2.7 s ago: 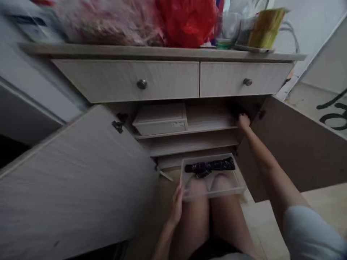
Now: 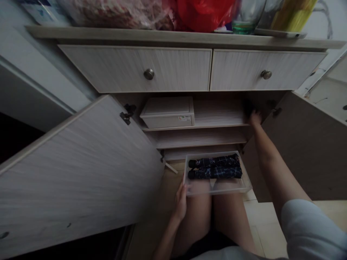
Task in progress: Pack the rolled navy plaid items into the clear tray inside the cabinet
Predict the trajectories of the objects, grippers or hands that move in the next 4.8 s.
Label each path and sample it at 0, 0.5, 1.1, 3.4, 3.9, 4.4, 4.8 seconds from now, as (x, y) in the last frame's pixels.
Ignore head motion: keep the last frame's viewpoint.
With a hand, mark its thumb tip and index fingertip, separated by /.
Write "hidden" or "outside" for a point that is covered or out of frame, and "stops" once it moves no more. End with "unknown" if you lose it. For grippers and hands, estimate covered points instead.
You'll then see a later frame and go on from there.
clear plastic tray: (216, 175) (216, 174) (217, 175) hidden (226, 169) (233, 158) (239, 149)
dark patterned folded umbrella: (214, 161) (214, 161) (214, 161) hidden (224, 158) (232, 148) (239, 139)
navy plaid folded umbrella: (215, 173) (215, 173) (215, 173) hidden (226, 169) (233, 158) (239, 149)
blue plaid folded umbrella: (249, 108) (235, 125) (225, 184) hidden (228, 181) (235, 168) (240, 159)
white storage box: (169, 112) (169, 112) (169, 112) (175, 117) (170, 127) (175, 147) (181, 147)
left hand: (185, 184)/(191, 185) (185, 184)/(189, 177) (187, 184)/(190, 175) (149, 116)/(153, 123) (139, 133)/(145, 132) (139, 156)/(148, 152) (146, 155)/(155, 152)
right hand: (245, 115)/(252, 111) (244, 131)/(243, 128) (246, 183)/(235, 172) unknown

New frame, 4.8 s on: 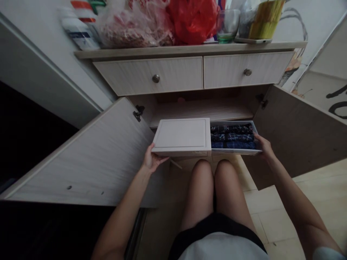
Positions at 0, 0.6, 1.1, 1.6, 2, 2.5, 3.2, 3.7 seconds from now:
white storage box: (182, 136) (201, 136) (204, 133) (202, 114) (202, 112) (202, 111) (201, 107) (201, 104)
left hand: (155, 144)/(161, 142) (173, 144)/(178, 143) (180, 140)/(183, 140) (188, 120)/(185, 124) (189, 119)/(184, 122) (198, 126)/(192, 117) (198, 117)/(192, 108) (198, 113)/(192, 104)
right hand: (253, 135)/(251, 133) (231, 131)/(228, 132) (227, 137)/(226, 128) (221, 110)/(219, 112) (219, 108)/(219, 108) (209, 125)/(212, 113) (207, 116)/(210, 106) (207, 112)/(209, 102)

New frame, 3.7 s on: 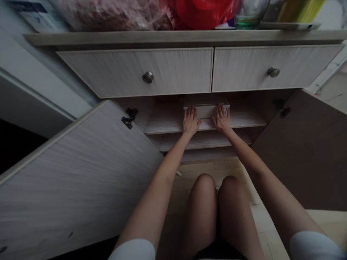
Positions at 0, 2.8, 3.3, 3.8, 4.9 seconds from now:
white storage box: (206, 108) (216, 119) (216, 119) hidden hidden
light wood cabinet door: (81, 184) (142, 165) (171, 143) (170, 137) (169, 134)
light wood cabinet door: (307, 153) hidden (255, 138) (249, 131) (248, 129)
left hand: (202, 119)/(196, 108) (137, 210)/(134, 205) (200, 149)/(199, 149) (207, 129)/(206, 130) (207, 123)/(206, 123)

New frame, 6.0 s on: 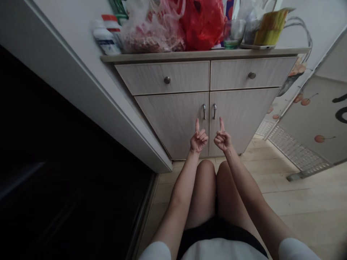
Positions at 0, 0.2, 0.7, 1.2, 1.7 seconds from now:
left hand: (198, 129)/(196, 121) (198, 131)/(197, 123) (204, 127)/(205, 122) (206, 115)/(207, 116) (203, 126)/(203, 127)
right hand: (219, 135)/(219, 118) (219, 135)/(219, 119) (218, 128)/(217, 118) (212, 113)/(211, 114) (220, 124)/(219, 125)

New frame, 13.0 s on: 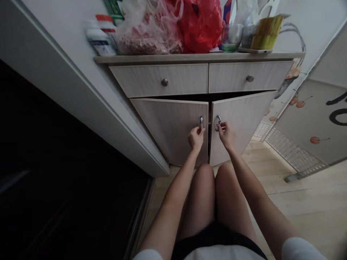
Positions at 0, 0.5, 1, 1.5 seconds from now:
left hand: (203, 129)/(202, 129) (205, 122)/(204, 123) (205, 119)/(204, 120) (205, 119)/(204, 120)
right hand: (218, 123)/(219, 127) (213, 116)/(214, 119) (212, 115)/(213, 117) (212, 115)/(213, 117)

